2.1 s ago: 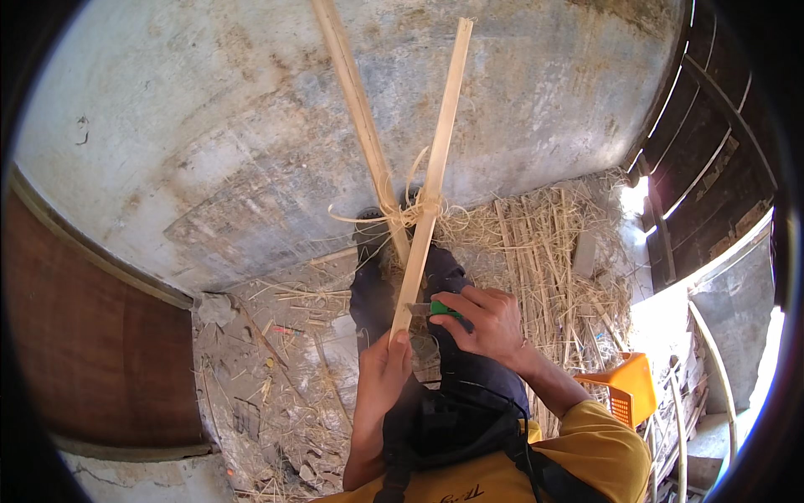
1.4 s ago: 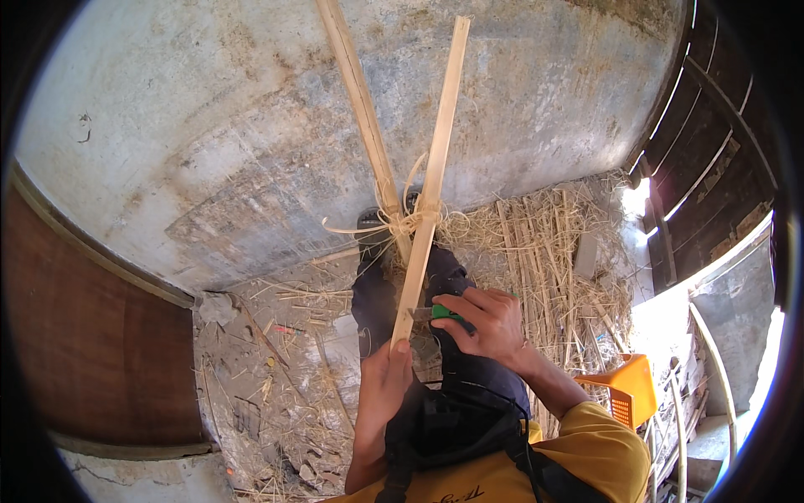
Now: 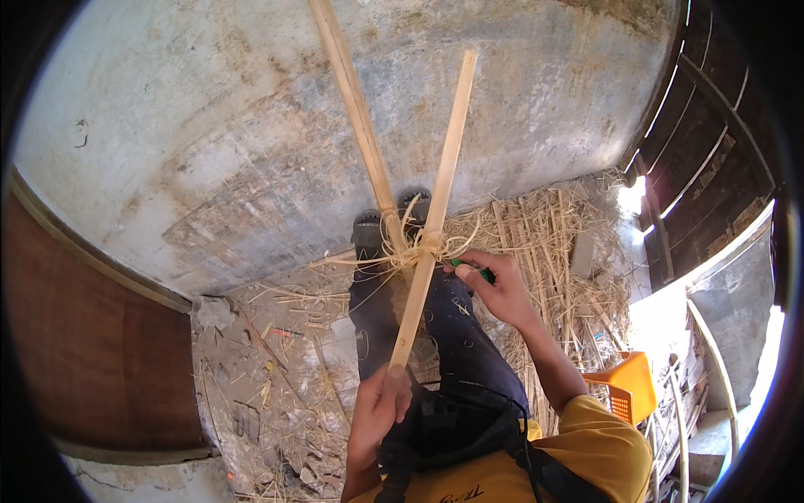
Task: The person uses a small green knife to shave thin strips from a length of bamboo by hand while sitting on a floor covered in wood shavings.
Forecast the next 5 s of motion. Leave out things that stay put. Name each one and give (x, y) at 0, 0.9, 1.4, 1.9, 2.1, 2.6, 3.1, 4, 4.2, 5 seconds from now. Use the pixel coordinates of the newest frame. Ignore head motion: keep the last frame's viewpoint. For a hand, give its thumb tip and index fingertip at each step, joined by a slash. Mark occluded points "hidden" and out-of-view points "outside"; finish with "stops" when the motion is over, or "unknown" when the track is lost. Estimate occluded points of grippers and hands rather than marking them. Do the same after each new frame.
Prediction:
small green knife: (465, 267) (436, 322) (463, 274) (465, 273) (461, 280) (430, 328) (429, 326) (448, 291) (432, 323) (436, 319)
short flat bamboo strip: (437, 214) (431, 191) (443, 213) (439, 218) (442, 224) (432, 198) (430, 201) (431, 212) (433, 203) (433, 197)
left hand: (395, 367)/(405, 391) (394, 350)/(407, 372) (401, 372)/(408, 397) (401, 374)/(405, 402) (398, 373)/(404, 401) (395, 353)/(406, 376) (390, 353)/(403, 380) (399, 371)/(406, 391) (401, 358)/(409, 378) (406, 360)/(410, 370)
right hand: (453, 274)/(453, 263) (433, 332)/(437, 311) (455, 286)/(463, 271) (454, 279)/(452, 271) (451, 291)/(448, 280) (429, 339)/(430, 318) (428, 336)/(432, 315) (436, 303)/(438, 290) (430, 333)/(432, 314) (433, 328)/(438, 308)

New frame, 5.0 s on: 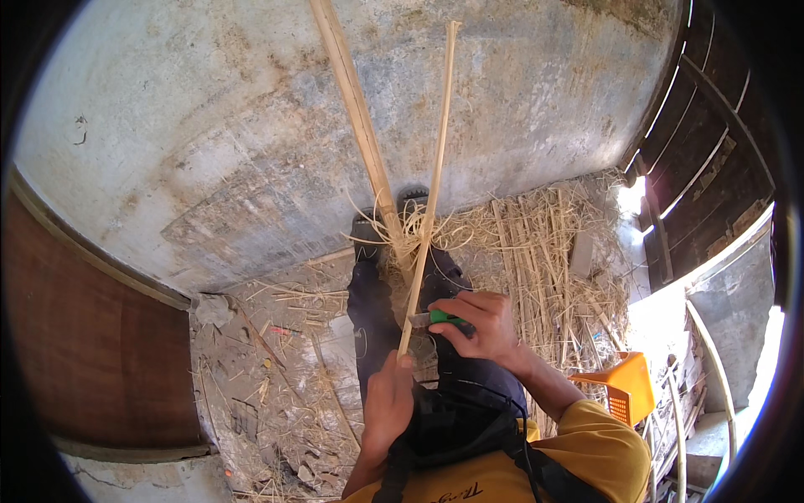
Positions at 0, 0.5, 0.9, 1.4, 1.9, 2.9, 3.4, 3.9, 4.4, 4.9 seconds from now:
small green knife: (436, 318) (464, 275) (435, 321) (458, 287) (439, 315) (439, 315) (458, 279) (438, 324) (459, 288) (443, 306)
short flat bamboo strip: (433, 195) (440, 213) (430, 201) (443, 208) (436, 214) (434, 218) (438, 233) (440, 219) (435, 241) (443, 202)
left hand: (405, 358)/(409, 369) (408, 371)/(411, 385) (404, 362)/(405, 369) (412, 367)/(413, 379) (409, 366)/(406, 372) (411, 363)/(406, 370) (414, 376)/(408, 378) (414, 363)/(407, 370) (408, 383)/(403, 386) (407, 349)/(407, 360)
right hand: (432, 327)/(438, 307) (450, 285)/(453, 273) (432, 330)/(434, 309) (446, 298)/(454, 280) (435, 324)/(439, 306) (436, 324)/(440, 307) (451, 287)/(456, 276) (437, 332)/(439, 315) (450, 294)/(454, 281) (440, 313)/(446, 298)

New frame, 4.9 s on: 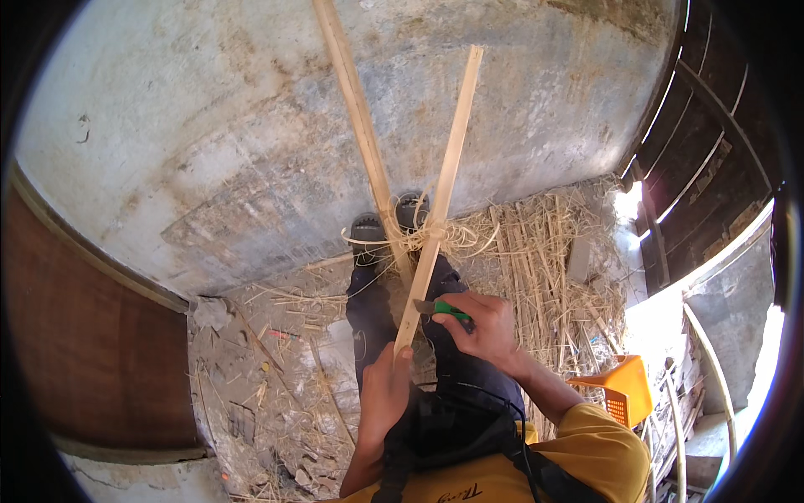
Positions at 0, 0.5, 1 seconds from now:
small green knife: (441, 308) (449, 288) (431, 316)
short flat bamboo strip: (441, 206) (428, 241) (428, 209)
left hand: (406, 351)/(406, 362) (397, 384)/(399, 380) (398, 358)/(401, 367)
right hand: (438, 315)/(444, 300) (445, 298)/(448, 288) (429, 327)/(433, 310)

